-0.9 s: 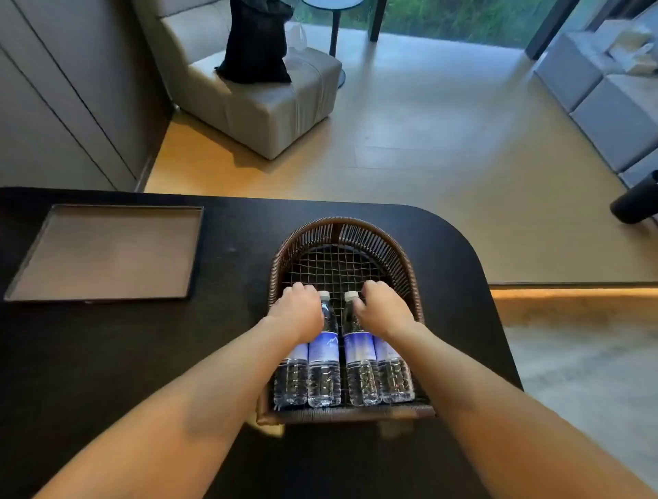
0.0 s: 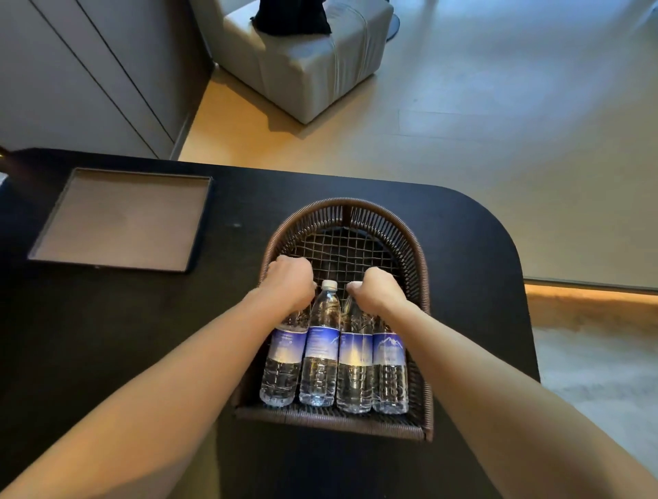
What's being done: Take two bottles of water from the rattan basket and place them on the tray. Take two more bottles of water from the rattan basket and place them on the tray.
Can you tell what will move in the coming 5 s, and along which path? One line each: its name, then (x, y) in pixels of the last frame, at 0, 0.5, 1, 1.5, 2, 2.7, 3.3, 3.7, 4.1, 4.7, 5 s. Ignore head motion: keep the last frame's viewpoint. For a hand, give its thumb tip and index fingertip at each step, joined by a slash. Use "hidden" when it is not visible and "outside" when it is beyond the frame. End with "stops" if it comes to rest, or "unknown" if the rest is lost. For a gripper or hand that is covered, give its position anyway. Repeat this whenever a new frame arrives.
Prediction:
clear water bottle with blue label: (287, 350) (273, 355) (211, 301) (20, 180) (21, 150) (44, 154) (50, 155) stops
clear water bottle with blue label: (356, 352) (359, 358) (313, 286) (127, 179) (78, 156) (94, 154) stops
left hand: (311, 283)/(299, 277) (277, 308)/(271, 297) (173, 257)/(170, 237) outside outside (11, 122)/(5, 108) (10, 123)/(4, 105) (3, 123)/outside outside (226, 300)/(232, 293) (323, 303)/(313, 301)
right hand: (350, 282)/(362, 294) (360, 304)/(360, 304) (310, 245)/(316, 231) (97, 131)/(110, 118) (40, 118)/(53, 109) (53, 120)/(61, 107) (39, 128)/(47, 112) (37, 133)/(50, 113) (51, 152)/(79, 137) (312, 302)/(324, 297) (379, 305)/(389, 305)

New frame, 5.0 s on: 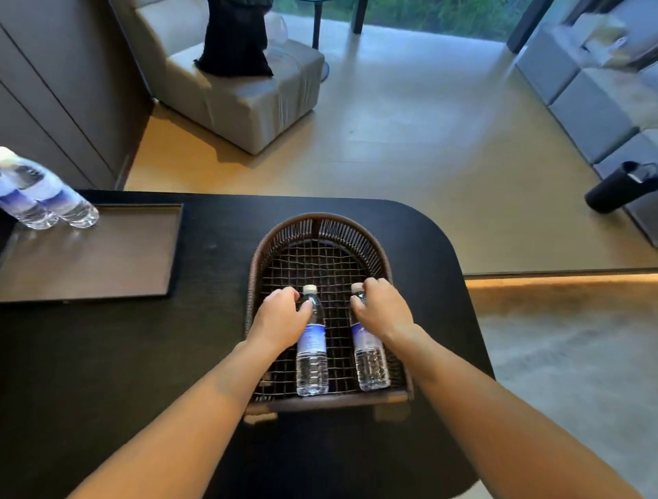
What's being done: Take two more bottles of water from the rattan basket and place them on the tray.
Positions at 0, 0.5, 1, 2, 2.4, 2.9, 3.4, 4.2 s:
clear water bottle with blue label: (311, 343) (310, 345) (308, 347) (233, 297) (39, 246) (16, 200) (58, 185) (64, 177)
clear water bottle with blue label: (368, 343) (364, 346) (359, 349) (307, 268) (159, 227) (83, 193) (110, 185) (111, 180)
left hand: (308, 300)/(297, 301) (317, 289)/(312, 303) (317, 288)/(304, 299) (219, 255)/(215, 243) (41, 207)/(38, 187) (28, 176)/(31, 166) (66, 165)/(68, 158) (70, 159)/(66, 146)
right hand: (355, 295)/(362, 296) (357, 292)/(354, 290) (343, 295)/(348, 291) (300, 234)/(305, 226) (148, 181)/(168, 175) (76, 157)/(94, 157) (105, 157)/(117, 153) (103, 155)/(117, 151)

